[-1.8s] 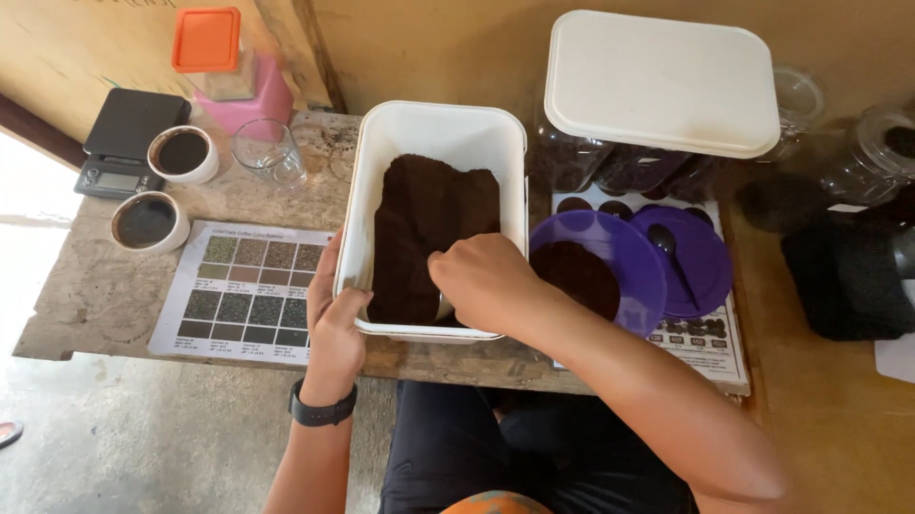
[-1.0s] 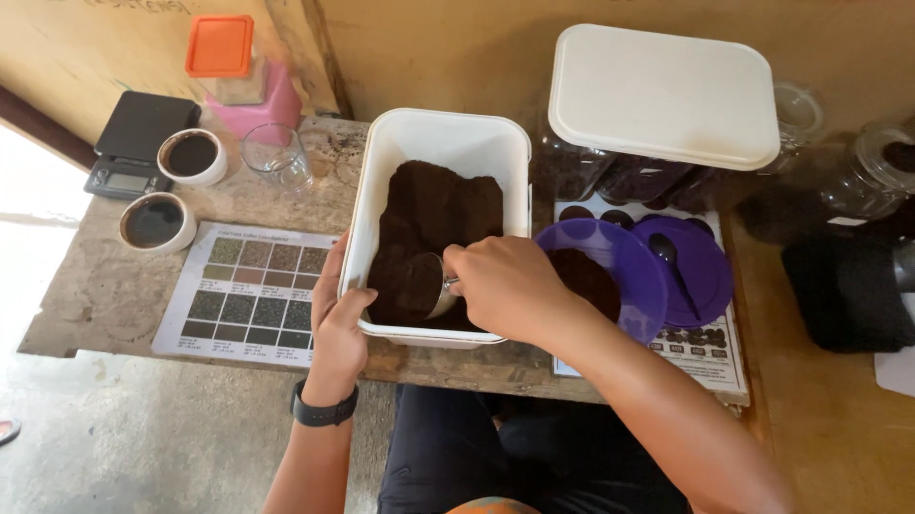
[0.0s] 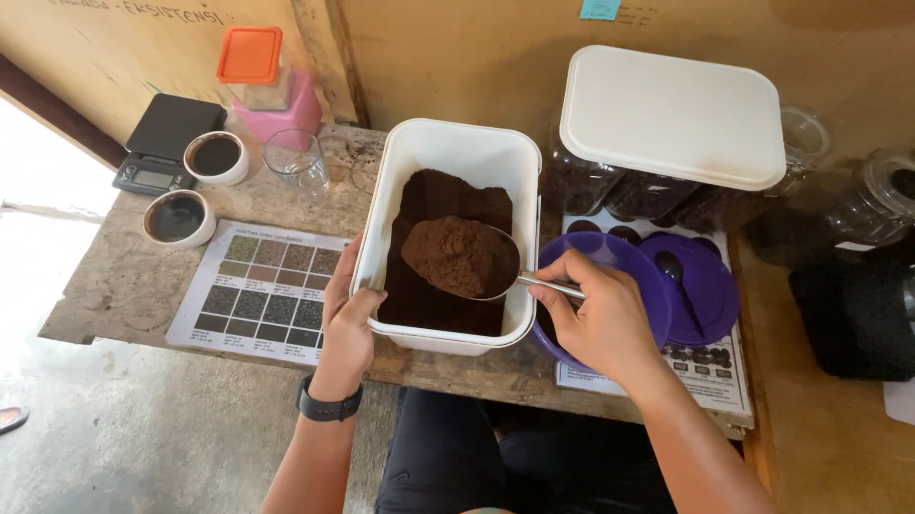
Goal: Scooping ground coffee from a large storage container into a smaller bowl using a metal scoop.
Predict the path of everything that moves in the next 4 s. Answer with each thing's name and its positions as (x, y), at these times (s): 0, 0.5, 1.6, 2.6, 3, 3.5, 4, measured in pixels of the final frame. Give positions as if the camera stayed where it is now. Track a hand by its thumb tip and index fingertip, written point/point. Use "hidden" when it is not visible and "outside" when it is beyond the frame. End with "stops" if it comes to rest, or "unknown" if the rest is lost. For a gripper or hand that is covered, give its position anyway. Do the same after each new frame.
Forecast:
metal scoop: (476, 263) (472, 258) (619, 273) (631, 312) (623, 308) (612, 309) (614, 304)
left hand: (371, 296)/(362, 234) (369, 292)/(361, 230) (375, 297)/(376, 288) (373, 297)/(373, 255) (375, 301)/(368, 238) (363, 300)/(356, 256) (362, 297)/(360, 280)
right hand: (537, 291)/(537, 283) (536, 286)/(537, 282) (695, 328)/(703, 321) (695, 348)/(670, 343) (682, 343)/(659, 333) (680, 348)/(653, 343) (674, 345)/(651, 330)

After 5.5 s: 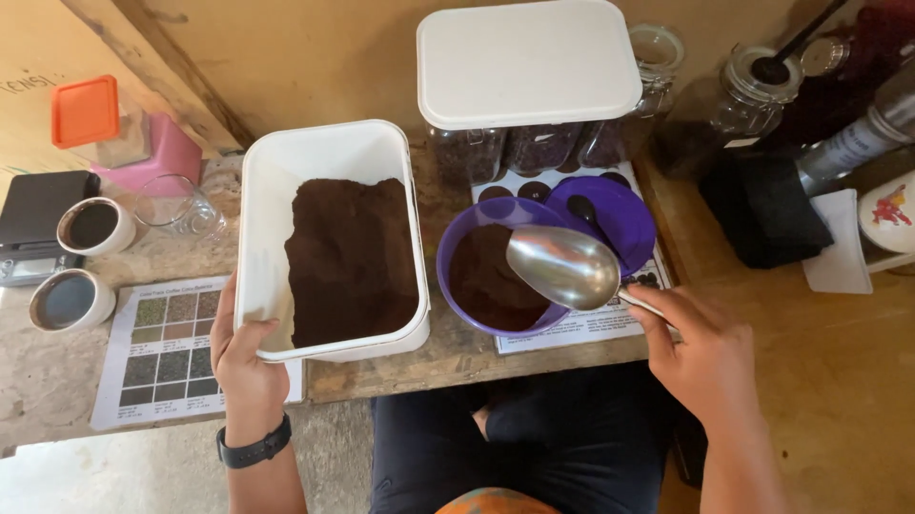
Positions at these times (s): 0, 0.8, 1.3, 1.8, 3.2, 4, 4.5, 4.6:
metal scoop: (568, 268) (544, 273) (545, 282) (548, 277) (340, 255) (342, 274) stops
white rectangular lid: (528, 63) (528, 63) (528, 63) (528, 63) (528, 63) (532, 58) (541, 48) (538, 41)
left hand: (270, 318)/(283, 335) (274, 315)/(271, 323) (275, 310)/(272, 321) (274, 315)/(280, 319) (282, 322)/(259, 262) (283, 316)/(257, 255) (282, 320)/(258, 260) (280, 313)/(268, 257)
right hand: (635, 305)/(630, 293) (583, 332)/(573, 340) (576, 351)/(553, 347) (592, 343)/(562, 339) (392, 249)/(394, 258) (509, 134)/(515, 114) (556, 81)/(554, 86) (560, 71)/(555, 78)

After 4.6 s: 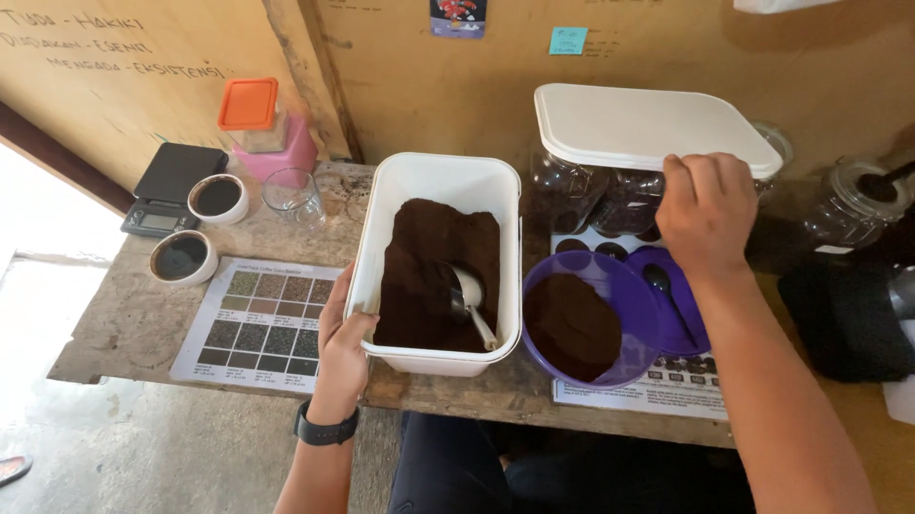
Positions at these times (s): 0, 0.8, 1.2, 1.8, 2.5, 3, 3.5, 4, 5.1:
white plastic storage container: (439, 261) (439, 282) (439, 295) (440, 282) (432, 252) (424, 194) (425, 192) (440, 194) (420, 197)
white rectangular lid: (655, 128) (433, 247) (442, 265) (438, 255) (434, 226) (425, 167) (425, 164) (439, 168) (419, 168)
small black plastic spoon: (663, 291) (663, 291) (663, 291) (663, 291) (663, 291) (663, 291) (663, 291) (663, 291) (709, 314)
left hand: (367, 316)/(366, 263) (346, 306)/(363, 260) (313, 315)/(344, 266) (355, 315)/(346, 269) (364, 242)/(361, 249) (360, 180)/(352, 188) (359, 182)/(353, 184) (384, 253)/(369, 244) (405, 289)/(362, 258)
right hand: (675, 159)/(669, 164) (535, 264)/(535, 257) (520, 257)/(518, 260) (506, 242)/(513, 240) (500, 231)/(503, 248) (491, 171)/(491, 191) (483, 175)/(485, 196) (681, 274)/(690, 282) (705, 332)/(712, 340)

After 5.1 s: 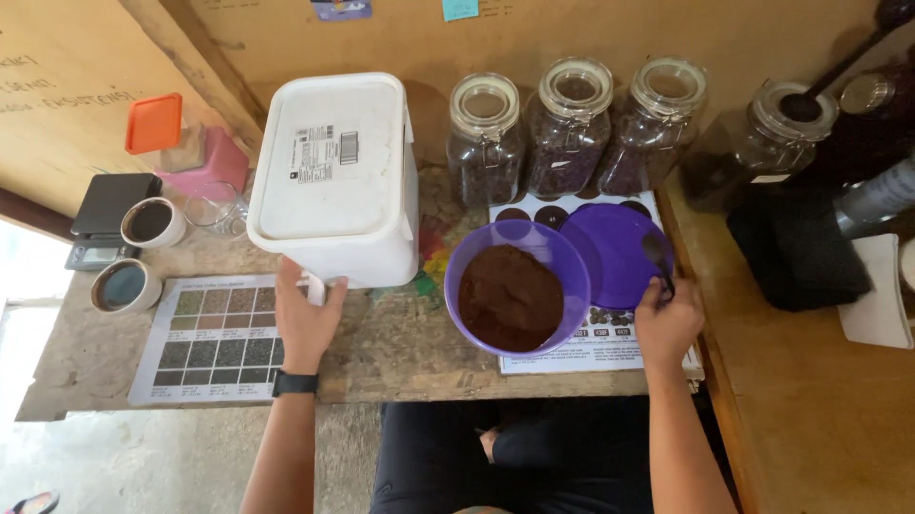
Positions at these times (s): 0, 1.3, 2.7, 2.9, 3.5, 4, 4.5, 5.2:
white plastic storage container: (340, 188) (320, 198) (351, 175) stops
white rectangular lid: (332, 158) (308, 158) (343, 145) stops
round purple lid: (615, 256) (615, 256) (615, 256) (615, 256) (615, 256) (615, 256) (615, 256) (675, 234)
small black plastic spoon: (659, 261) (662, 262) (673, 266) (664, 264) (691, 254) (683, 252) (677, 254) (640, 252)
left hand: (341, 282)/(293, 259) (280, 234)/(264, 229) (330, 224)/(312, 219) (327, 222)/(309, 217) (321, 231)/(314, 221) (314, 227)/(312, 219) (314, 231)/(312, 223) (347, 313)/(348, 300)
right hand: (655, 280)/(663, 287) (660, 280)/(663, 288) (660, 268)/(672, 284) (642, 275)/(668, 282) (675, 281)/(673, 292) (670, 277)/(669, 294) (672, 281)/(676, 293) (733, 258)/(741, 278)

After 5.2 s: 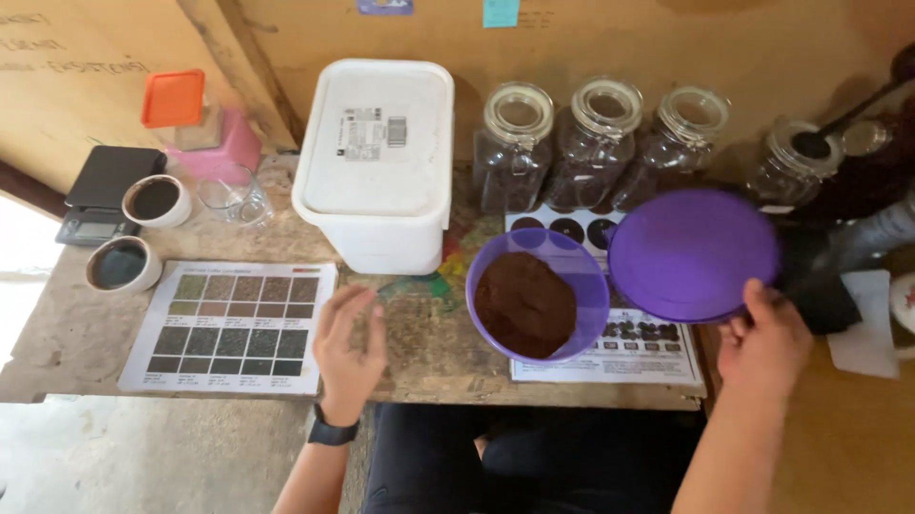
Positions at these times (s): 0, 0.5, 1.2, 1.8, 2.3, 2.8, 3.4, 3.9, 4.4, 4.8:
purple plastic bowl: (536, 296) (536, 296) (536, 296) (536, 296) (536, 296) (549, 292) (556, 248) (548, 242) stops
round purple lid: (693, 256) (502, 236) (364, 207) (345, 108) (352, 127) stops
small black plastic spoon: (660, 270) (631, 264) (665, 322) (670, 345) (697, 377) (687, 446) (732, 503) (807, 326) (779, 281) (773, 271)
left hand: (375, 310)/(377, 297) (431, 311)/(436, 264) (290, 286)/(312, 269) (316, 138)/(313, 139) (314, 192)/(300, 211) (502, 319)/(480, 280) (522, 286)/(497, 258) (500, 322)/(490, 304) stops
right hand: (748, 282)/(755, 301) (581, 285)/(583, 295) (620, 329)/(610, 334) (629, 353)/(623, 369) (664, 397)/(658, 407) (664, 459)/(652, 455) outside/(693, 513) (791, 347)/(800, 350) (790, 293)/(812, 290) (815, 307)/(811, 296)

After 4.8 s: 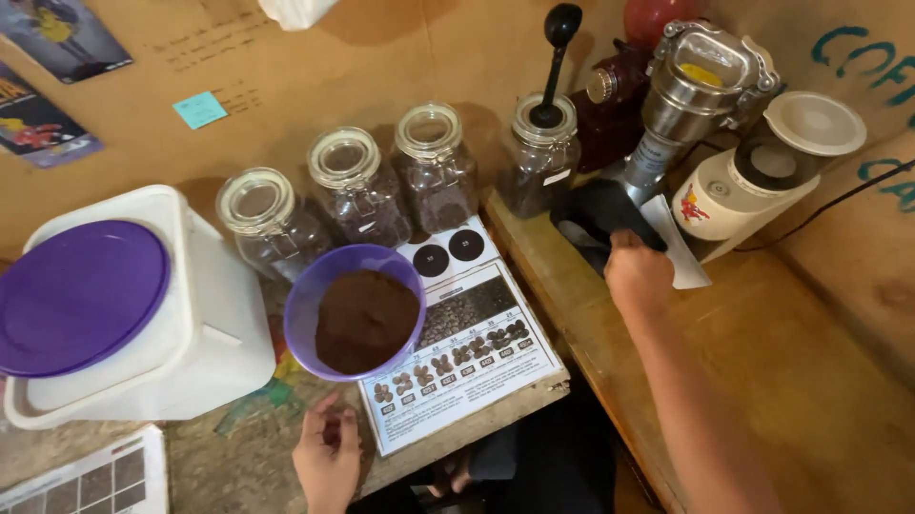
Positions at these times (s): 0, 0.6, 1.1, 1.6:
small black plastic spoon: (583, 238) (601, 240) (709, 270) (503, 388)
flat black pouch: (608, 217) (601, 224) (594, 252) (411, 443)
left hand: (346, 414)/(336, 398) (349, 416)/(340, 400) (347, 421)/(339, 406) (311, 485)/(340, 442)
right hand: (628, 257)/(620, 249) (659, 239)/(647, 216) (656, 272)/(659, 266) (477, 406)/(477, 394)

